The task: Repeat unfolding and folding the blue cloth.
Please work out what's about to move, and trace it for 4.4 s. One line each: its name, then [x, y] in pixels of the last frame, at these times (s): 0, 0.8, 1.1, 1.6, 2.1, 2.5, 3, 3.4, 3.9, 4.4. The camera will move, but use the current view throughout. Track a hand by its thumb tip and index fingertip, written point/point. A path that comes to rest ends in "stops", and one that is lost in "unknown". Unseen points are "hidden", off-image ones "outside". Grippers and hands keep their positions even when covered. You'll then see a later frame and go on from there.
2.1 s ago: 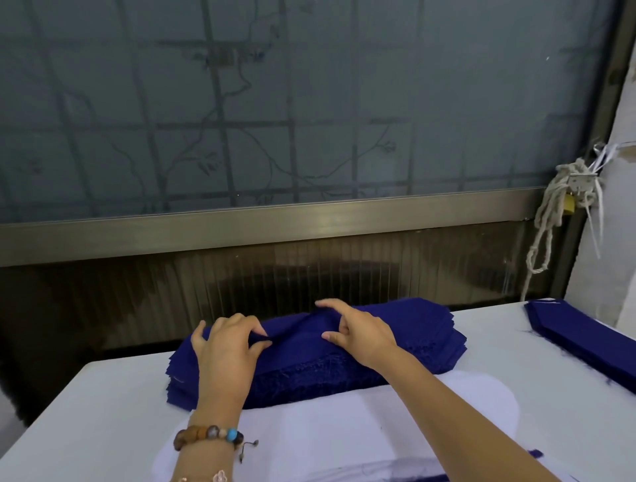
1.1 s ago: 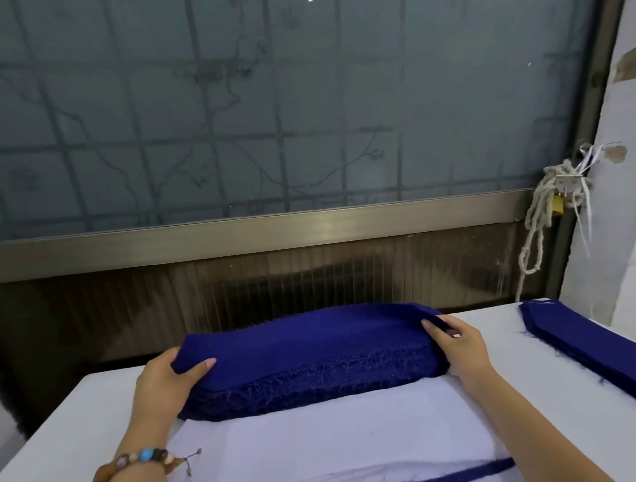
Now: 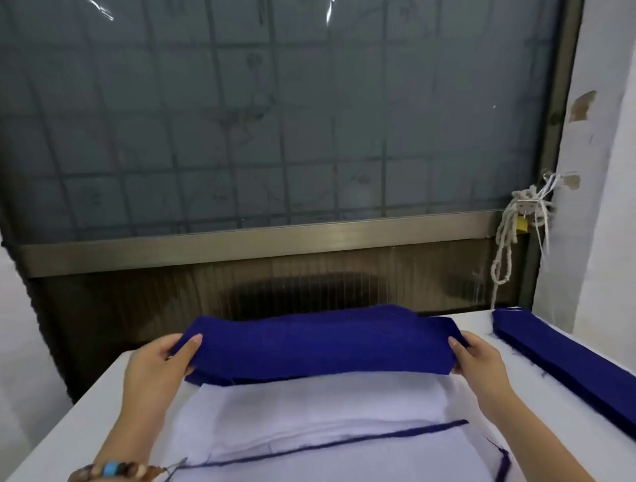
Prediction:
blue cloth panel: [318, 348] [329, 469] [329, 468] outside outside outside outside [415, 453] stops
left hand: [196, 334]/[199, 338] [180, 477]/outside [166, 476]/[176, 466] outside/[170, 473] outside outside outside outside [266, 366]/[271, 351] [272, 331]/[273, 332]
right hand: [453, 338]/[445, 335] [479, 434]/[473, 440] [478, 434]/[487, 450] [476, 435]/[489, 459] [479, 443]/[491, 455] [487, 442]/[485, 436] [458, 468]/[454, 469] [444, 457]/[455, 473] [347, 358]/[337, 349] [297, 329]/[292, 326]

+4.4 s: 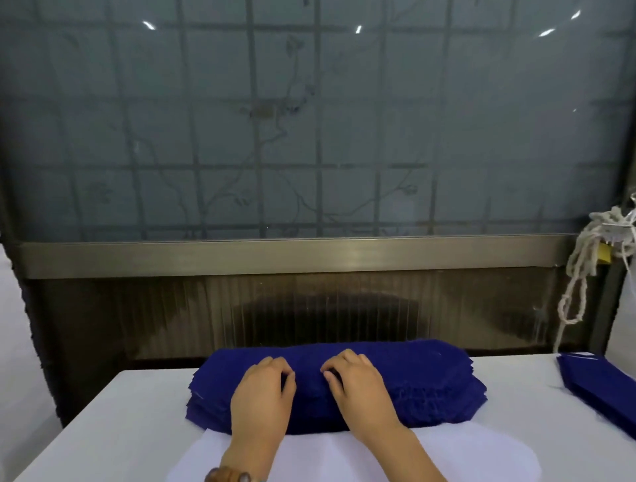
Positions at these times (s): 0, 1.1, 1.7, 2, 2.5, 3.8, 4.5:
left hand: [295, 365]/[296, 365] [256, 365]/[215, 353] [225, 362]/[224, 364] [214, 370]/[208, 359] [204, 368]/[203, 363] [239, 354]/[227, 352] [222, 358]/[221, 366]
right hand: [324, 364]/[318, 359] [316, 362]/[331, 341] [313, 364]/[330, 343] [313, 365]/[330, 341] [315, 365]/[330, 342] [315, 366]/[330, 341] [337, 365]/[339, 339]

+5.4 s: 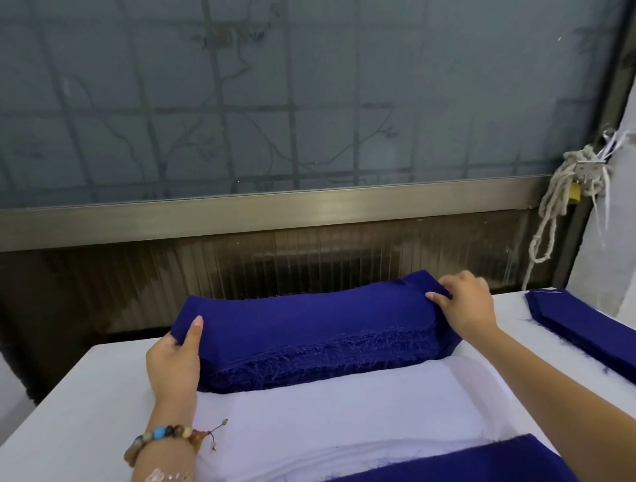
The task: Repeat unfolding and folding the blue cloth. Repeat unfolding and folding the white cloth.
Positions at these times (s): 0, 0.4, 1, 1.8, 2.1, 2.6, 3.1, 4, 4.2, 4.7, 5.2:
blue cloth panel: [313, 317] [320, 302] [357, 462] outside outside outside outside outside stops
left hand: [195, 316]/[198, 332] [186, 299]/[184, 313] [179, 479]/outside outside outside outside outside outside outside [232, 415]/[232, 397] [213, 409]/[201, 391]
right hand: [428, 291]/[435, 295] [459, 283]/[457, 284] [546, 404]/[538, 403] [553, 459]/outside [565, 481]/[570, 477] [572, 474]/[569, 480] [570, 474]/[561, 474] outside outside [372, 396]/[358, 392] [318, 413]/[330, 396]

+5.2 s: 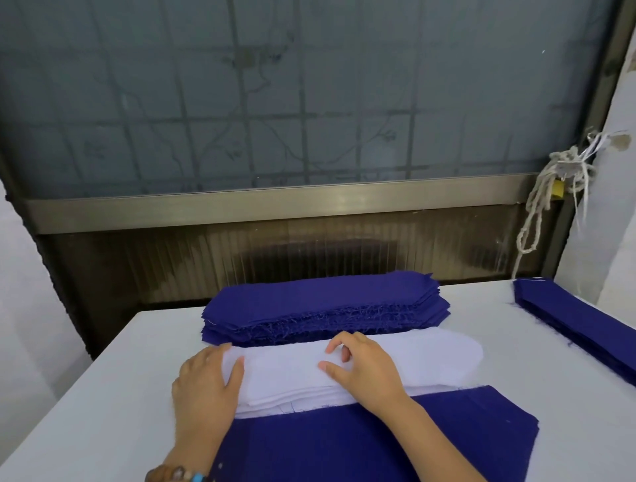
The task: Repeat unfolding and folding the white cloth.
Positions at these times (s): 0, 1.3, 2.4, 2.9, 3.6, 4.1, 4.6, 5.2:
thin white cloth panel: [328, 365] [324, 364] [333, 360] [342, 362] [348, 355] [356, 427] [353, 443] [354, 440]
left hand: [237, 356]/[227, 345] [211, 354]/[206, 342] [209, 355]/[219, 355] [216, 353]/[220, 351] [213, 349]/[212, 344] [202, 433]/[201, 435] [204, 449]/[195, 429] [194, 442]/[191, 437]
right hand: [318, 362]/[328, 350] [322, 358]/[326, 346] [442, 341]/[448, 333] [458, 339]/[466, 340] [484, 324]/[484, 323] [506, 397]/[510, 405] [491, 410]/[499, 397] [493, 408]/[499, 397]

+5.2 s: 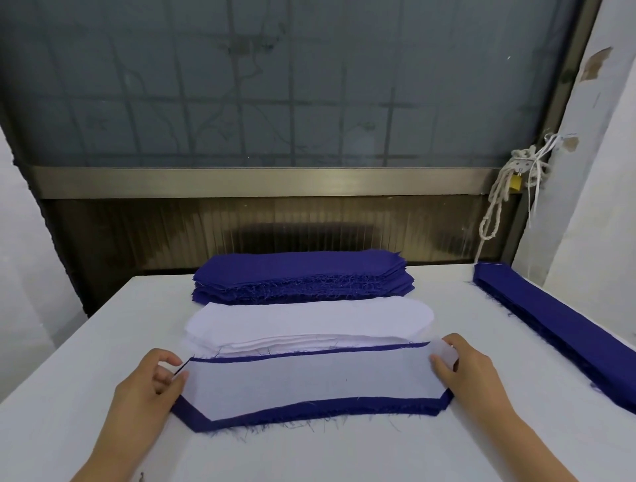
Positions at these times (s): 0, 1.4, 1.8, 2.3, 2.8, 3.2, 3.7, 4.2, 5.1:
thin white cloth panel: [310, 318] [310, 318] [310, 318] [310, 318] [295, 311] [292, 311] [294, 309] [295, 309] [306, 313]
left hand: [184, 374]/[181, 369] [225, 379]/[223, 380] [278, 310]/[280, 305] [276, 312]/[274, 297] [275, 313]/[277, 312] [278, 311]/[274, 313] [279, 309]/[282, 292] [267, 317]/[258, 314] [256, 312]/[254, 312]
right hand: [434, 357]/[440, 349] [397, 357]/[403, 363] [312, 309]/[309, 303] [298, 312]/[303, 291] [297, 315]/[294, 306] [298, 314]/[305, 314] [299, 314]/[299, 288] [304, 312]/[308, 301] [371, 314]/[372, 310]

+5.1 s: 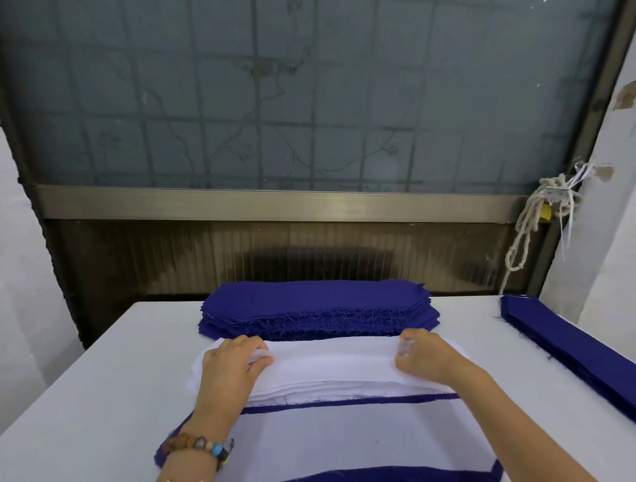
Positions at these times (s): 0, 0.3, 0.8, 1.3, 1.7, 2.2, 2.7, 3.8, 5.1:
thin white cloth panel: [333, 361] [333, 360] [342, 360] [341, 347] [346, 405] [343, 437] [341, 438] [337, 439] [343, 439]
left hand: [271, 351]/[268, 351] [271, 350]/[268, 351] [249, 350]/[233, 350] [219, 336]/[211, 331] [218, 390]/[203, 388] [212, 417]/[198, 425] [203, 437]/[198, 427] [191, 430]/[198, 420] [226, 448]/[218, 438]
right hand: [398, 355]/[398, 350] [436, 357]/[436, 351] [450, 354]/[456, 355] [464, 340]/[468, 335] [487, 382]/[490, 385] [480, 409]/[486, 411] [482, 415]/[490, 422] [492, 420]/[486, 421] [462, 425]/[458, 427]

